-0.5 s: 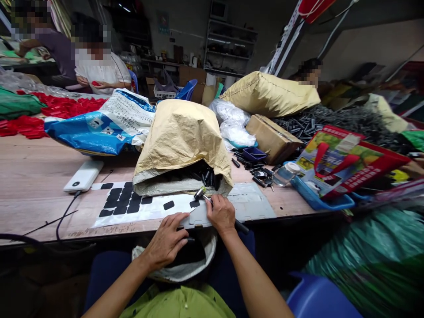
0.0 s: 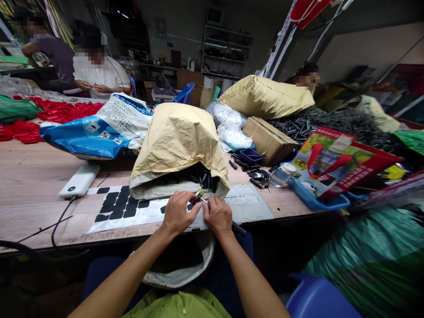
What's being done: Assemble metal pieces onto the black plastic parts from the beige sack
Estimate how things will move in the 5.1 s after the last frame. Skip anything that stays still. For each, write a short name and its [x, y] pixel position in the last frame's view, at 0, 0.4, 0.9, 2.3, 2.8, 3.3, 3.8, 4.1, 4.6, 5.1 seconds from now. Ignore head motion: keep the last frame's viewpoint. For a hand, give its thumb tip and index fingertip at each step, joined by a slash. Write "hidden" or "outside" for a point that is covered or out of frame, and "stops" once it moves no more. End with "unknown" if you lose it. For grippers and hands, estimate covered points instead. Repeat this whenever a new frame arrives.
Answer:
small hammer: [206, 202] [212, 206] [207, 204] [190, 207] [208, 195] stops
black plastic part: hidden hidden [201, 179] [180, 202] [185, 204] [187, 202] [187, 254] hidden hidden hidden
left hand: [200, 202]/[197, 201] [216, 182]/[211, 180] [202, 181]/[198, 180] [187, 206]/[184, 204] [186, 207]/[185, 203] [185, 201]/[185, 205] [185, 256]/[185, 254] [173, 250]/[175, 245] [171, 187]/[169, 187] [174, 189]/[171, 189]
right hand: [205, 202]/[209, 204] [206, 204]/[210, 204] [205, 204]/[209, 204] [192, 209]/[189, 203] [208, 197]/[207, 194] stops

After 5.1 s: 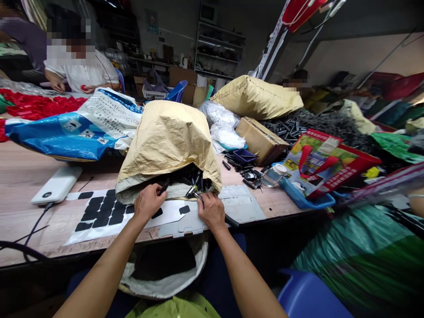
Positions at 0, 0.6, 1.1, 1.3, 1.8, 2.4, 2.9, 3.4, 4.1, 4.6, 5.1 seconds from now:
small hammer: [200, 198] [200, 198] [198, 203] [198, 204] [189, 209] [206, 199] stops
black plastic part: [162, 189] [186, 208] [184, 205] [185, 205] [180, 205] [184, 206] [184, 207] [184, 208] hidden hidden hidden
left hand: [165, 192]/[162, 191] [185, 209]/[185, 206] [185, 209]/[185, 205] [185, 208]/[186, 204] [184, 208]/[184, 206] [182, 210]/[183, 205] [180, 211]/[182, 205] [182, 211]/[184, 206] [157, 262]/[159, 262] [169, 198]/[170, 196] [161, 183]/[154, 179]
right hand: [200, 199]/[201, 199] [200, 200]/[201, 198] [202, 206]/[198, 199] [200, 209]/[197, 200] [193, 213]/[189, 205] [207, 201]/[206, 197] stops

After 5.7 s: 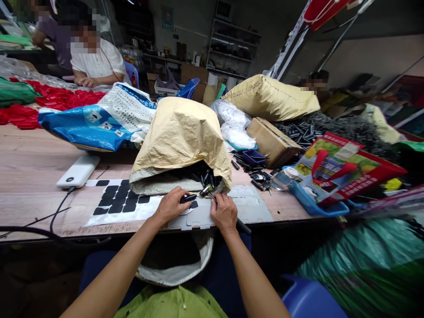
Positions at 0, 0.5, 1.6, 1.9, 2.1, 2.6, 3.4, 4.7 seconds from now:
small hammer: [213, 198] [214, 197] [199, 201] [209, 196] stops
black plastic part: [188, 199] [188, 199] [186, 198] [188, 200] [187, 201] [186, 202] [190, 212] hidden
left hand: [188, 202]/[190, 196] [189, 202]/[190, 197] [189, 202]/[190, 199] [187, 203]/[189, 199] [185, 204]/[187, 199] [184, 204]/[186, 200] [190, 217]/[192, 212] [182, 170]/[177, 169]
right hand: [214, 200]/[214, 195] [215, 199]/[213, 195] [201, 204]/[197, 196] [211, 198]/[208, 194] stops

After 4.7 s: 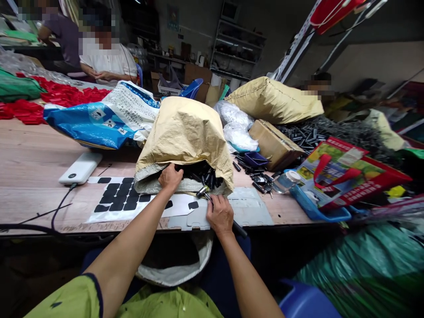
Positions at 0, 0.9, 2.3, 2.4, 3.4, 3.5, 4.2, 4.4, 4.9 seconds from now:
black plastic part: hidden [188, 201] [188, 203] [188, 202] [192, 226] [191, 243] hidden hidden hidden
left hand: [183, 170]/[179, 168] [188, 204]/[188, 199] [183, 205]/[187, 200] [182, 205]/[186, 200] [189, 229]/[193, 226] [187, 246]/[190, 242] [187, 215]/[190, 213] [180, 186]/[187, 182] [183, 189]/[185, 185]

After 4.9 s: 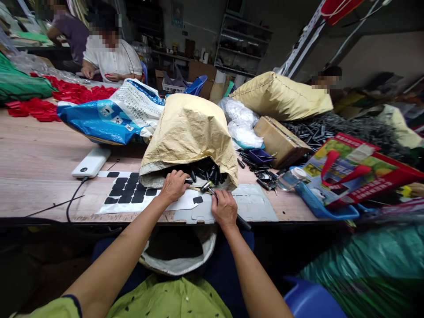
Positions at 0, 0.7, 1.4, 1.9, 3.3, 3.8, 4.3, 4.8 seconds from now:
small hammer: [214, 194] [214, 194] [204, 201] [198, 201] [212, 194] stops
black plastic part: [187, 181] [192, 199] [190, 196] [188, 194] [192, 193] [195, 223] hidden hidden
left hand: [188, 184]/[189, 181] [195, 201]/[195, 196] [192, 198]/[195, 194] [190, 198]/[193, 190] [190, 191]/[189, 199] [195, 225]/[198, 223] [176, 248]/[175, 249] [177, 172]/[170, 171]
right hand: [215, 196]/[214, 191] [215, 196]/[214, 191] [208, 205]/[203, 196] [201, 204]/[197, 196] [215, 196]/[213, 196] stops

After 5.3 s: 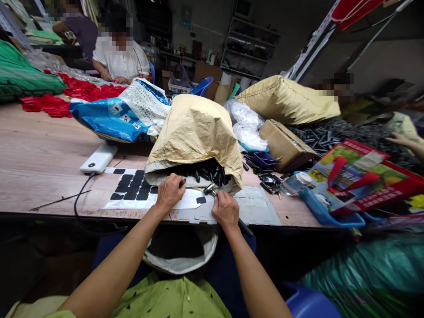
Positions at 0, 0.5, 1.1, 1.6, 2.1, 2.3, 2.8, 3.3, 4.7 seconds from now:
small hammer: [217, 196] [216, 195] [214, 195] [203, 197] [214, 192] stops
black plastic part: [182, 183] [194, 198] [193, 196] [193, 196] [193, 197] [193, 197] [192, 197] [192, 197] hidden
left hand: [182, 185]/[183, 182] [193, 200]/[195, 194] [194, 197]/[194, 195] [193, 198]/[194, 195] [192, 199]/[192, 196] [191, 199]/[192, 195] [190, 200]/[192, 196] [191, 200]/[192, 196] [196, 236]/[198, 233]
right hand: [217, 198]/[217, 196] [217, 198]/[217, 196] [216, 198]/[212, 190] [205, 202]/[201, 193] [216, 195]/[213, 189] [217, 196]/[216, 190] stops

